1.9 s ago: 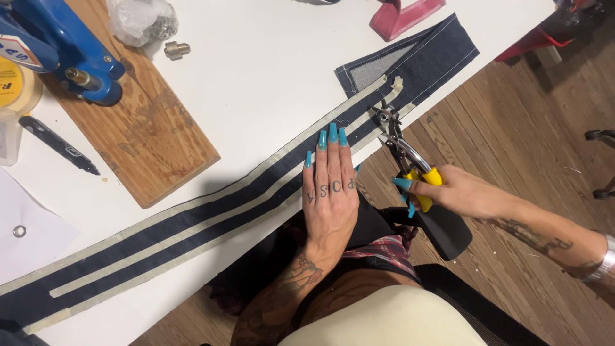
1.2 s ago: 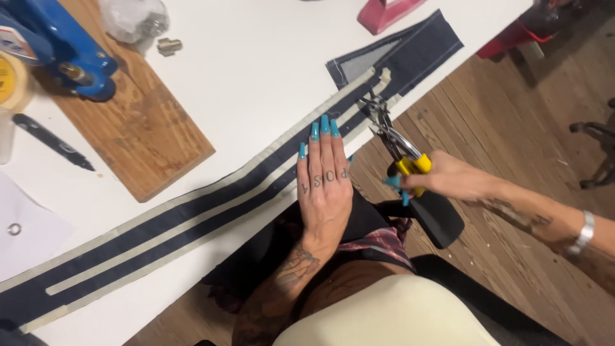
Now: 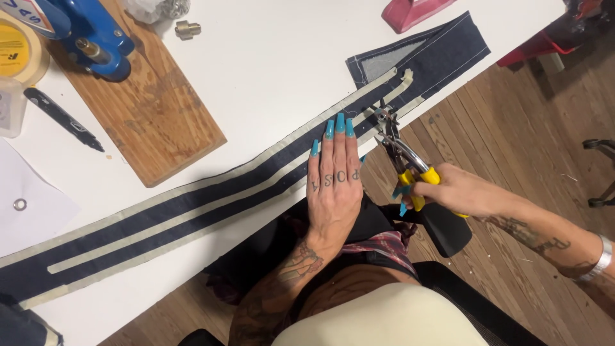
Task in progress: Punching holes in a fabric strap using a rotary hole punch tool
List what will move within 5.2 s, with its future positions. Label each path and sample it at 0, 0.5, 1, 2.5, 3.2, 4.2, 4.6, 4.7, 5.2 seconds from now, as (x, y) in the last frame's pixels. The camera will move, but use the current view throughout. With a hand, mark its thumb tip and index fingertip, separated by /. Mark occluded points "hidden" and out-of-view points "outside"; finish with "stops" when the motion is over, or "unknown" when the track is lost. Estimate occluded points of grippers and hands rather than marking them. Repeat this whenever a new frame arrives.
rotary hole punch with yellow handles: (406, 158) (406, 155) (404, 157) (391, 164) (390, 164) (385, 163) (388, 162) (389, 161) (397, 160)
dark denim strap with masking tape stripes: (236, 192) (238, 191) (237, 191) (233, 196) (232, 197) (220, 190) stops
left hand: (350, 157)/(351, 135) (352, 157)/(351, 135) (351, 157)/(351, 135) (354, 164)/(345, 134) (353, 164)/(345, 135) (392, 169)/(382, 171) (396, 168)/(382, 167) (397, 167)/(384, 167) (339, 194)/(332, 178)
right hand: (412, 187)/(413, 209) (412, 178)/(413, 208) (411, 184)/(425, 205) (385, 199)/(403, 214) (390, 196)/(402, 216) (388, 206)/(404, 211) (393, 215)/(411, 216) (393, 213)/(410, 215) (405, 199)/(414, 213)

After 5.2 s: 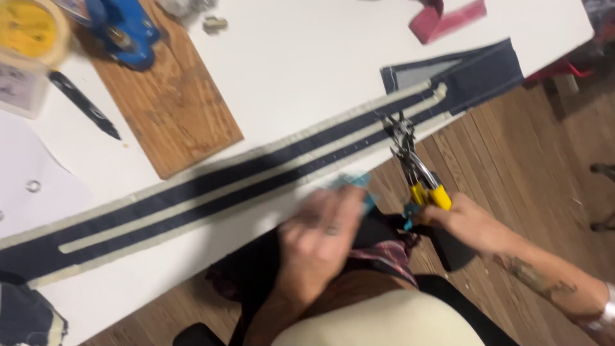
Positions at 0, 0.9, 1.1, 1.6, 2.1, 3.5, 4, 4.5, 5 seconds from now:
rotary hole punch with yellow handles: (417, 170) (408, 176) (408, 176) (407, 173) (406, 174) (406, 176) (395, 177) stops
dark denim strap with masking tape stripes: (252, 181) (247, 196) (248, 199) stops
left hand: (363, 202)/(359, 186) (330, 197)/(309, 167) stops
right hand: (422, 210)/(430, 226) (413, 210)/(408, 227) (414, 209)/(413, 231) (411, 208)/(410, 228) (411, 208)/(412, 228) (395, 214)/(406, 225) (401, 218)/(403, 229) (401, 217)/(401, 230) (398, 215)/(390, 231)

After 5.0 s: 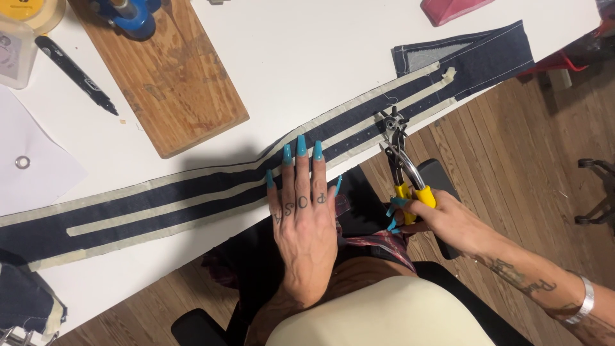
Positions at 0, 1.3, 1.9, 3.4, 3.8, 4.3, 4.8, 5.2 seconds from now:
right hand: (405, 203)/(396, 220) (404, 202)/(397, 219) (397, 205)/(409, 221) (404, 206)/(403, 225) (402, 204)/(401, 224) (400, 204)/(406, 226) (390, 215)/(405, 226) (395, 216)/(410, 222)

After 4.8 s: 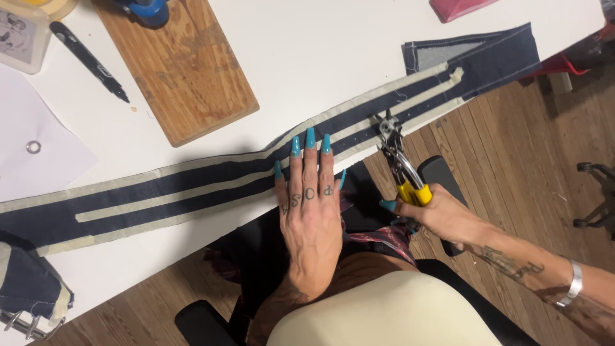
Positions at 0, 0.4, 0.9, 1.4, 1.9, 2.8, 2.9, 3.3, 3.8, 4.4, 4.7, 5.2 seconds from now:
rotary hole punch with yellow handles: (403, 168) (402, 166) (396, 174) (394, 172) (392, 172) (393, 170) (391, 173) (384, 179) stops
right hand: (396, 209)/(411, 220) (401, 210)/(416, 216) (396, 218)/(386, 222) (395, 206)/(383, 219) (395, 204)/(391, 227) (385, 211)/(405, 220) (385, 216)/(389, 220) (385, 222)/(400, 229) (389, 215)/(398, 232) (387, 213)/(391, 234) (387, 213)/(398, 234) (388, 214)/(398, 237)

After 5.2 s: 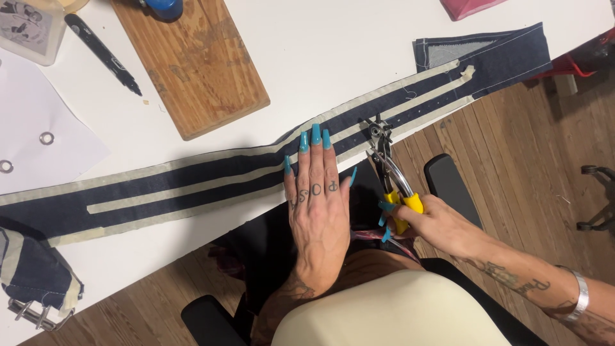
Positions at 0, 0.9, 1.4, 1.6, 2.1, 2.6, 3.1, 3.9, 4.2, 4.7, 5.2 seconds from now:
rotary hole punch with yellow handles: (391, 174) (409, 169) (407, 166) (404, 165) (405, 163) (405, 164) (400, 162) (392, 166) stops
dark denim strap with masking tape stripes: (269, 169) (281, 159) (293, 146) stops
left hand: (350, 176)/(327, 147) (333, 186)/(321, 156) (337, 184)/(328, 153) (337, 185)/(327, 152) (326, 188)/(327, 153) (332, 188)/(326, 152) (332, 189)/(323, 154) (323, 189)/(324, 152) stops
right hand: (396, 210)/(406, 233) (406, 208)/(412, 214) (405, 208)/(400, 216) (408, 204)/(412, 213) (408, 200)/(406, 217) (401, 196)/(400, 214) (398, 196)/(405, 213) (394, 205)/(391, 225) (393, 208)/(394, 229) (386, 204)/(396, 215) (389, 207)/(397, 218)

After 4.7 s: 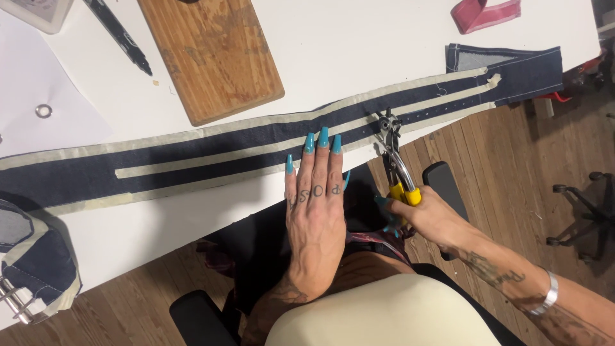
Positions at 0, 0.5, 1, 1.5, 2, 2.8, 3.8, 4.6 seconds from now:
rotary hole punch with yellow handles: (398, 170) (398, 169) (385, 175) (385, 175) (386, 176) (383, 177) (377, 180) (412, 192)
left hand: (332, 187)/(337, 151) (333, 189)/(336, 150) (331, 187)/(333, 151) (330, 185)/(331, 150) (329, 188)/(332, 150) (331, 186)/(332, 153) (407, 192)/(385, 196) (383, 203)/(370, 202)
right hand: (389, 206)/(398, 217) (392, 208)/(400, 220) (387, 218)/(390, 232) (387, 215)/(390, 234) (387, 213)/(391, 235) (375, 209)/(391, 214) (366, 237)/(389, 239) (423, 243)/(401, 232)

